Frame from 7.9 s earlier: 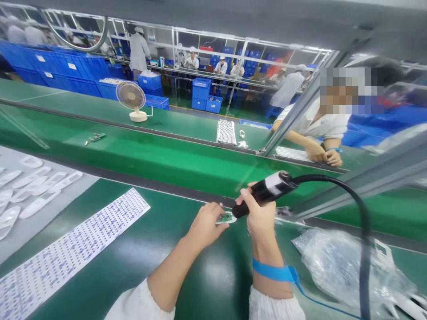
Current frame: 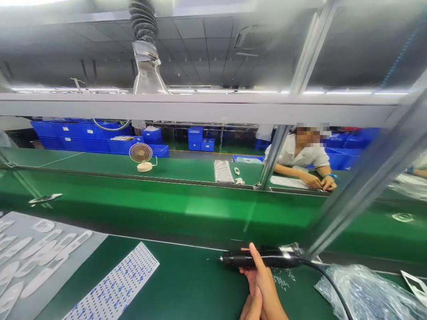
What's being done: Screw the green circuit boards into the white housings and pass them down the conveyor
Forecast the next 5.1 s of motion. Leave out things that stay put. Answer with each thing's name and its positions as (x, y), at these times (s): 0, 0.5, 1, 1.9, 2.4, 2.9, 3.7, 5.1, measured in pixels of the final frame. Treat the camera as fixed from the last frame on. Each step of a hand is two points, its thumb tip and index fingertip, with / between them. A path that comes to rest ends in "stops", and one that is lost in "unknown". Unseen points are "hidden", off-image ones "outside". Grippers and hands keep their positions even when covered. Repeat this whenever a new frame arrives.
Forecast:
black corded electric screwdriver: (260, 259) (260, 257) (259, 259) (258, 257) (260, 253) (271, 254) stops
right hand: (250, 241)/(243, 248) (251, 241)/(243, 247) (252, 241)/(243, 248) (251, 241)/(243, 248) (258, 240)/(245, 242) (281, 245)/(256, 240) (282, 245)/(260, 243) (279, 247)/(256, 242)

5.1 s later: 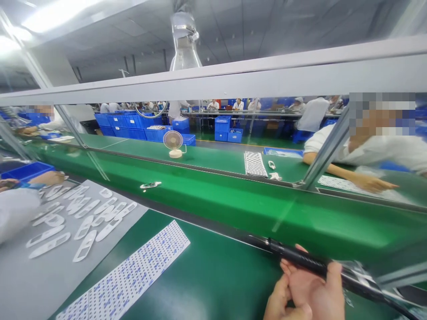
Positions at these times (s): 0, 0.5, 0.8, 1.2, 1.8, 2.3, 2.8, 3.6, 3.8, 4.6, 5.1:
black corded electric screwdriver: (317, 265) (317, 264) (318, 263) (318, 263) (322, 263) (349, 276) (417, 283) (318, 241) (318, 241) (324, 241) (322, 240)
white housing with green circuit board: (151, 186) (151, 186) (166, 185) (173, 185) (186, 189) (259, 232) (309, 279) (296, 255) (299, 256) (312, 259) (321, 259)
left hand: (316, 313)/(295, 270) (223, 221)/(225, 219) (169, 184)/(168, 179) (169, 184)/(169, 185) (180, 190)/(180, 186) (221, 214)/(217, 205) (252, 256)/(258, 257) (262, 266)/(264, 261) (261, 265)/(263, 259) (262, 265)/(264, 260) (264, 267)/(269, 255)

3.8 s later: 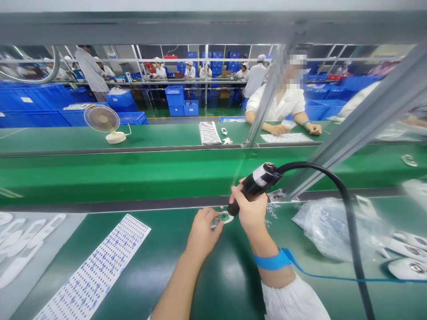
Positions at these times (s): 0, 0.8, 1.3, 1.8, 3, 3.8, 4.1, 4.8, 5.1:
black corded electric screwdriver: (254, 188) (258, 186) (256, 186) (255, 186) (250, 186) (243, 184) (243, 183) (258, 184) (298, 181)
white housing with green circuit board: (222, 219) (226, 218) (227, 218) (226, 218) (227, 217) (231, 218) (232, 217) (243, 217) (249, 216)
left hand: (220, 221)/(221, 215) (220, 220)/(221, 215) (221, 221)/(224, 210) (221, 219)/(223, 220) (221, 219)/(222, 216) (221, 219)/(222, 216) (221, 219)/(221, 216) (221, 219)/(220, 211) (220, 221)/(217, 207)
right hand: (233, 185)/(238, 184) (238, 183)/(245, 181) (236, 184)/(242, 181) (234, 186)/(241, 181) (229, 187)/(236, 183) (224, 189)/(230, 186) (224, 189)/(230, 186) (240, 182)/(241, 176) (279, 172)/(282, 173)

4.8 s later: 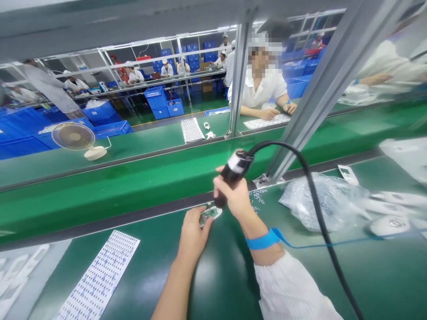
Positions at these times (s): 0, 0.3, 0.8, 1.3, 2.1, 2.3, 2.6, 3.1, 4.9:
black corded electric screwdriver: (233, 176) (272, 165) (270, 165) (268, 166) (265, 170) (264, 171) (264, 170) (264, 171) hidden
white housing with green circuit board: (210, 215) (219, 212) (209, 179) (223, 160) stops
left hand: (209, 216)/(208, 208) (209, 218)/(204, 205) (200, 185)/(195, 178) (222, 200)/(221, 198) (226, 209)/(231, 208) stops
right hand: (214, 177)/(217, 171) (252, 159)/(258, 160) (255, 158)/(254, 160) (253, 159)/(252, 161) (254, 164)/(251, 163) stops

